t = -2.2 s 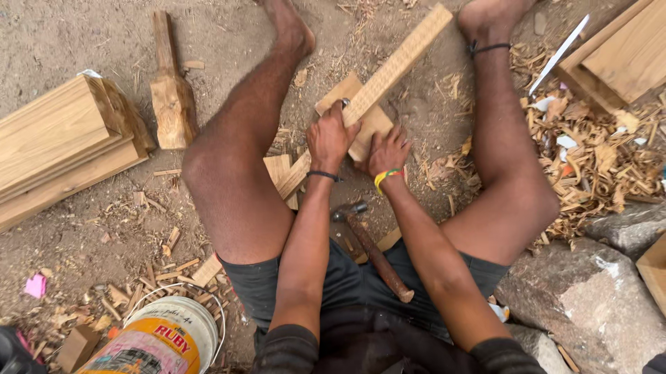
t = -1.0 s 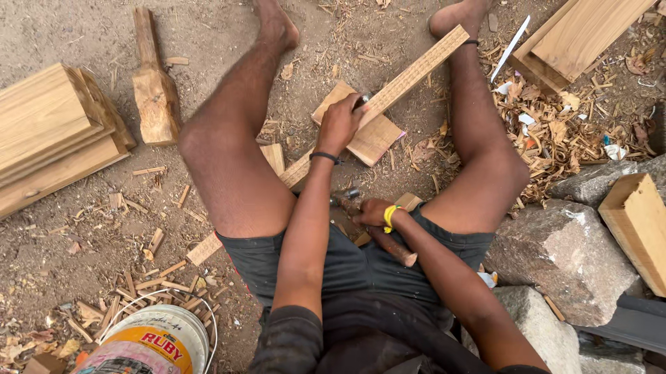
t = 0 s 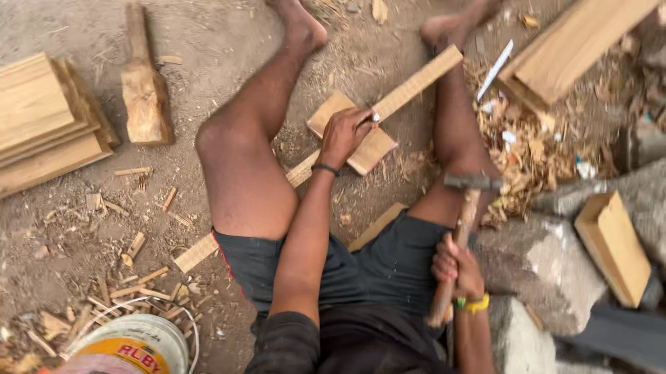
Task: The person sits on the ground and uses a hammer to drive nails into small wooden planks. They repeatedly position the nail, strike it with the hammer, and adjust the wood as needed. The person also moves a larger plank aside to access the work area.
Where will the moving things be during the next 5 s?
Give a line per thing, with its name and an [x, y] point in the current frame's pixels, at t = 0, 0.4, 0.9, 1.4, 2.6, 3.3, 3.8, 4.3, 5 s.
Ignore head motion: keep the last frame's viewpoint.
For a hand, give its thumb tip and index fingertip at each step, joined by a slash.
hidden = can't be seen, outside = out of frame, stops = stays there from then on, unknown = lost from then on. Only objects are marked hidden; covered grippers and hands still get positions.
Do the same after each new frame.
wooden-handled metal hammer: [462, 231] [475, 234] [480, 225] [571, 192] [493, 130] [420, 137] [573, 159] [427, 144] [591, 169]
small metal punch: [370, 119] [370, 104] [373, 103] [376, 106] [375, 103] [379, 108] [379, 105] [381, 108] [371, 101]
right hand: [457, 240]/[453, 242] [459, 247]/[459, 248] [456, 237]/[464, 237] [520, 189]/[554, 185] [453, 164]/[466, 160] [417, 174]/[431, 168] [481, 175]/[496, 170] [417, 175]/[430, 173] [496, 166]/[508, 170]

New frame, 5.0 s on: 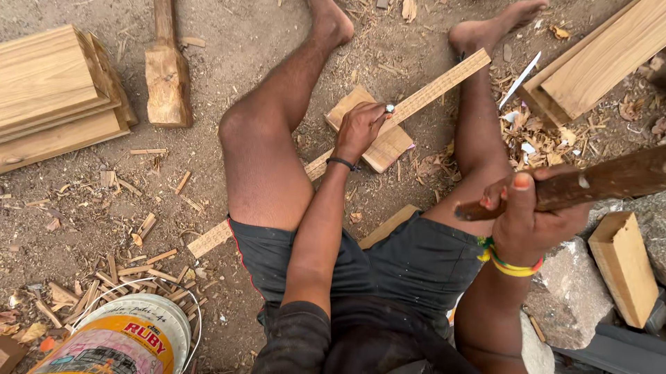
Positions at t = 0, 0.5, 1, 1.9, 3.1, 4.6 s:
wooden-handled metal hammer: [609, 181] [432, 168] [608, 206] [596, 203] [529, 145] [469, 161]
right hand: [515, 175]/[525, 179] [421, 195]/[435, 194] [525, 189]/[530, 189] [522, 191]/[533, 189] [461, 172]/[474, 167] [443, 189]/[454, 179]

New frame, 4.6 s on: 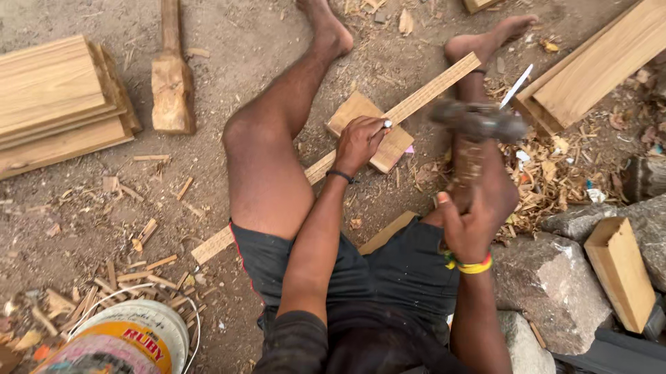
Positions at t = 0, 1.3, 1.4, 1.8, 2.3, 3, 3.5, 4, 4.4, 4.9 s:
wooden-handled metal hammer: [468, 166] [592, 206] [575, 191] [432, 157] [594, 188] [533, 147] [422, 162] [468, 170] [585, 193] [416, 160]
small metal punch: [383, 127] [370, 119] [371, 118] [372, 118] [378, 120] [379, 124] [380, 125] [359, 106] [370, 117] [373, 118]
left hand: [383, 131]/[385, 123] [373, 122]/[373, 113] [373, 122]/[373, 113] [376, 121]/[376, 113] [378, 124]/[380, 116] [382, 127]/[382, 120] [381, 126]/[383, 118] [366, 116]/[368, 110] [371, 122]/[372, 115] [372, 123]/[373, 115]
right hand: [443, 193]/[454, 184] [540, 196]/[544, 189] [512, 187]/[513, 182] [420, 186]/[425, 183] [516, 185]/[514, 184] [473, 184]/[478, 177] [416, 188]/[424, 190] [443, 196]/[445, 199] [540, 194]/[536, 193] [411, 190]/[421, 193]

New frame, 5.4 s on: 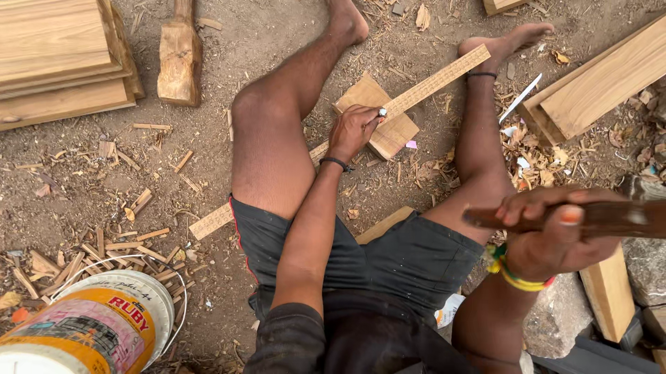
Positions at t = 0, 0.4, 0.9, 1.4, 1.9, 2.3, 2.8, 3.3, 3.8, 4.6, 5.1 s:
wooden-handled metal hammer: [614, 219] [414, 154] [603, 202] [424, 155] [591, 176] [408, 145] [601, 194] [418, 151] [575, 166] [424, 184] [475, 158]
small metal punch: [378, 115] [376, 119] [382, 117] [383, 113] [371, 109] [367, 113] [373, 110] [377, 113] [376, 115] [365, 114] [340, 108]
left hand: [379, 119]/[380, 111] [379, 120]/[382, 111] [383, 121]/[384, 116] [381, 121]/[382, 113] [374, 114]/[374, 106] [371, 114]/[372, 106] [376, 114]/[375, 106] [377, 115]/[380, 107] [378, 117]/[378, 113] [370, 117]/[370, 108] [348, 104]/[348, 98]
right hand: [559, 208]/[559, 196] [408, 180]/[416, 184] [555, 199]/[545, 191] [415, 185]/[422, 183] [513, 190]/[510, 180] [410, 169]/[422, 166] [530, 199]/[529, 184] [413, 173]/[420, 178] [522, 182]/[515, 182] [416, 191]/[418, 197] [433, 183]/[438, 181]

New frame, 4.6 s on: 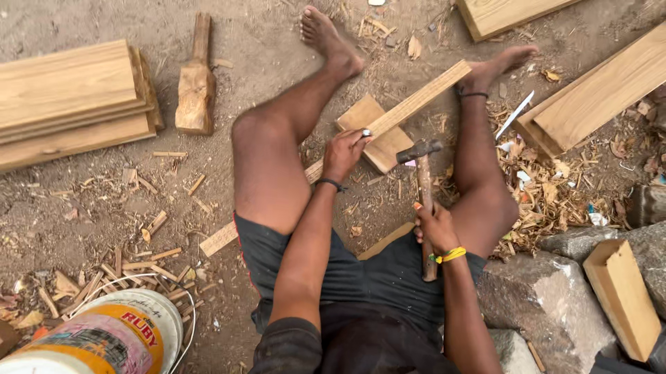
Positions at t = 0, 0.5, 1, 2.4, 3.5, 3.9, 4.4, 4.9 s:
wooden-handled metal hammer: [425, 195] [467, 166] [475, 158] [521, 155] [538, 166] [498, 145] [434, 169] [533, 153]
small metal punch: [363, 135] [340, 131] [350, 122] [361, 128] [365, 128] [368, 126] [351, 118] [363, 124]
left hand: [368, 137]/[367, 129] [347, 127]/[347, 122] [354, 127]/[355, 122] [365, 131]/[365, 126] [367, 130]/[367, 125] [368, 135]/[368, 127] [358, 123]/[359, 118] [365, 126]/[365, 119]
right hand: [417, 203]/[420, 208] [430, 191]/[435, 190] [436, 203]/[447, 195] [455, 187]/[483, 175] [471, 192]/[494, 180] [443, 194]/[461, 183] [418, 208]/[427, 207] [468, 185]/[486, 185]

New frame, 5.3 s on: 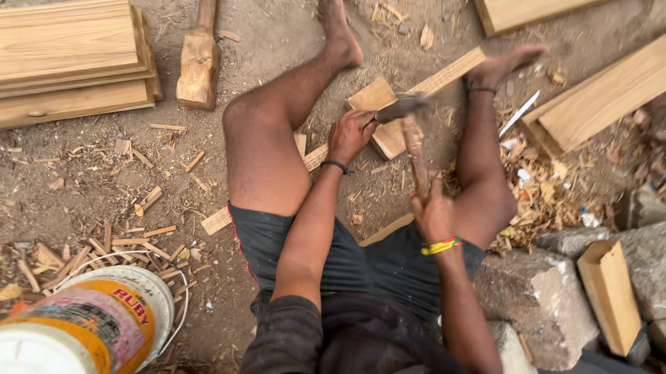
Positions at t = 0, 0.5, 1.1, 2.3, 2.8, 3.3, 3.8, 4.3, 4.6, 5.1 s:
wooden-handled metal hammer: [415, 154] [391, 203] [373, 188] stops
long wooden plank: [346, 140] [346, 140] [346, 140] [343, 146] [326, 134] [356, 128] [361, 98] [386, 69] [376, 83] [367, 73]
small metal punch: [373, 119] [352, 109] [452, 198] [419, 189] hidden hidden hidden hidden hidden hidden
left hand: [377, 120]/[378, 111] [363, 113]/[360, 107] [444, 198]/[454, 189] [231, 242]/[215, 222] [203, 225]/[190, 229] [238, 228]/[239, 233] [253, 190]/[248, 193] [298, 2]/[283, 15] outside/[277, 12] outside/[284, 16]
right hand: [418, 187]/[438, 178] [397, 218]/[400, 221] [452, 193]/[435, 177] [414, 182]/[404, 187] [395, 176]/[394, 179] [369, 152]/[358, 156] [378, 129]/[366, 131] [408, 108]/[391, 111] [378, 146]/[365, 146] [371, 136]/[357, 141]

